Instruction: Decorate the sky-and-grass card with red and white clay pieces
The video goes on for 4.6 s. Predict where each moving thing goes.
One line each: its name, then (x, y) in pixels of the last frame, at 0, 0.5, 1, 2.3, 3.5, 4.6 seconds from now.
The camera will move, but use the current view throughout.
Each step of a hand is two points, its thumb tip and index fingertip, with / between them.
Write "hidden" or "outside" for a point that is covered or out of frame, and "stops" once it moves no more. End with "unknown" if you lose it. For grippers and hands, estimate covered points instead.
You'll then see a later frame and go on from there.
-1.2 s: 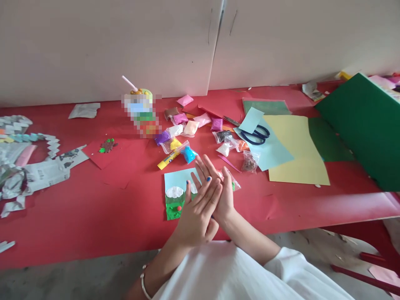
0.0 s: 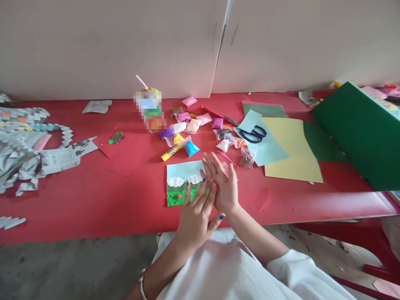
left hand: (225, 214)/(220, 185) (218, 203)/(230, 191) (181, 191)/(186, 186) (186, 199)/(187, 185) (178, 198)/(179, 192) (187, 178)/(191, 172)
right hand: (231, 161)/(211, 152) (233, 167)/(214, 157) (219, 184)/(209, 174) (208, 188)/(201, 181) (204, 190)/(198, 184) (205, 174)/(205, 162)

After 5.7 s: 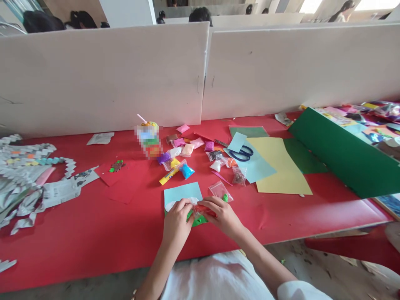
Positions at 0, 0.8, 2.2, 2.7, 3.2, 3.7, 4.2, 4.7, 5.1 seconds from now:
small plastic bag of red clay: (201, 209) (212, 197) hidden hidden hidden hidden hidden (225, 205) (225, 205)
small red clay ball: hidden (190, 202) hidden hidden hidden hidden hidden (213, 213) (194, 208)
left hand: (190, 211)/(195, 211) (188, 204)/(191, 201) (218, 210)/(224, 203) (232, 234)/(226, 203) (231, 239)/(230, 206) (230, 232)/(225, 201) (223, 227)/(222, 203) (209, 212)/(213, 211) (190, 210)/(193, 207)
right hand: (203, 211)/(197, 203) (217, 201)/(212, 192) (224, 182)/(205, 176) (225, 179)/(209, 169) (226, 178)/(207, 169) (224, 179)/(204, 170) (229, 176)/(210, 170) (215, 182)/(197, 180) (198, 201)/(193, 210)

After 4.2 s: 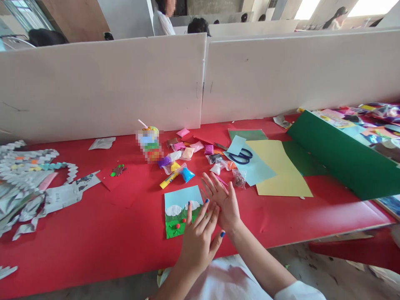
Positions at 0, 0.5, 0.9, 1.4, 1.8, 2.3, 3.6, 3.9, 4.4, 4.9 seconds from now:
small red clay ball: hidden (213, 217) (194, 212) (201, 216) hidden hidden hidden (198, 222) stops
left hand: (223, 231)/(222, 207) (209, 215)/(213, 215) (190, 213)/(193, 210) (198, 217)/(200, 213) (195, 221)/(197, 218) (174, 202)/(174, 192) (163, 205)/(163, 193) (172, 224)/(177, 217) (179, 225)/(180, 225) (199, 224)/(200, 221)
right hand: (228, 179)/(209, 173) (214, 185)/(197, 183) (198, 205)/(193, 213) (199, 214)/(197, 222) (208, 215)/(201, 213) (210, 230)/(197, 217) (206, 234)/(196, 220) (207, 233)/(197, 220) (215, 229)/(204, 218) (221, 215)/(218, 202)

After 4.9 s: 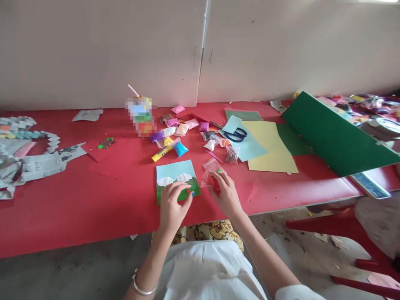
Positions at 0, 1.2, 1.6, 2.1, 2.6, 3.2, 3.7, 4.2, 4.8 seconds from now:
small plastic bag of red clay: (210, 180) (214, 198) (212, 193) (210, 190) (211, 187) (216, 155) stops
left hand: (188, 190)/(190, 186) (207, 201)/(212, 200) (197, 195)/(200, 195) (195, 189)/(198, 191) (197, 184)/(200, 185) (167, 146)/(168, 140) (175, 149)/(177, 149) (184, 152)/(181, 154) (182, 149)/(180, 154)
right hand: (210, 184)/(209, 171) (209, 206)/(207, 188) (209, 191)/(207, 192) (206, 184)/(205, 186) (205, 181)/(204, 184) (200, 151)/(196, 142) (184, 152)/(178, 144) (180, 148)/(186, 158) (182, 153)/(184, 160)

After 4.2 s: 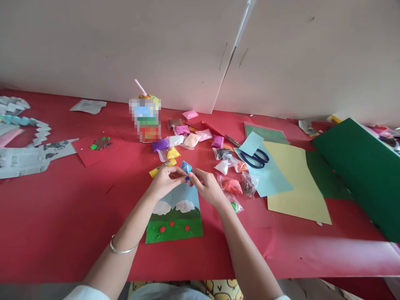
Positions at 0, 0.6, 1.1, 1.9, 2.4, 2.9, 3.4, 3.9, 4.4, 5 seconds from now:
small plastic bag of blue clay: (187, 170) (189, 174) (193, 167) (194, 157) stops
small plastic bag of white clay: (222, 167) (222, 167) (222, 167) (222, 167) (200, 164) (183, 166) (187, 167) (190, 174) (192, 178) (195, 180)
left hand: (191, 178)/(187, 177) (189, 175)/(186, 178) (181, 169)/(181, 174) (164, 163)/(168, 159) (182, 171)/(186, 158) (188, 178)/(182, 177) (187, 173)/(180, 174) (181, 170)/(178, 169) (184, 177)/(186, 179) (188, 178)/(190, 180)
right hand: (188, 173)/(192, 185) (189, 179)/(190, 189) (198, 172)/(198, 182) (232, 168)/(236, 168) (207, 166)/(205, 161) (181, 175)/(187, 181) (188, 171)/(191, 182) (190, 179)/(191, 164) (194, 183)/(191, 176) (195, 185)/(192, 180)

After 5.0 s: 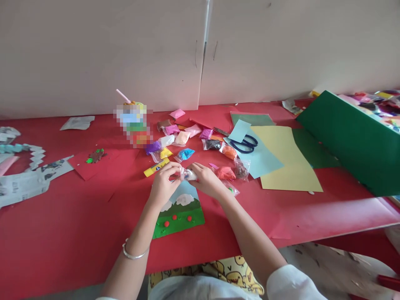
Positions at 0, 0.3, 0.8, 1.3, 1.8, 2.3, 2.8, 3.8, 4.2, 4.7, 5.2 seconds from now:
small plastic bag of white clay: (189, 174) (187, 173) (197, 165) (197, 166) (186, 173) (181, 176) stops
tiny white clay piece: hidden (170, 175) (178, 197) (177, 196) hidden hidden hidden hidden hidden hidden hidden
left hand: (182, 173)/(184, 175) (170, 176)/(170, 176) (178, 197)/(174, 198) (175, 199)/(177, 196) (174, 208)/(187, 199) (172, 211)/(183, 203) (171, 212)/(183, 204) (173, 211)/(183, 199) (184, 214)/(188, 199) (181, 212)/(184, 198) (181, 210)/(185, 198)
right hand: (190, 179)/(187, 175) (190, 178)/(187, 173) (200, 170)/(200, 167) (201, 170)/(197, 165) (190, 179)/(187, 171) (187, 178)/(184, 173) stops

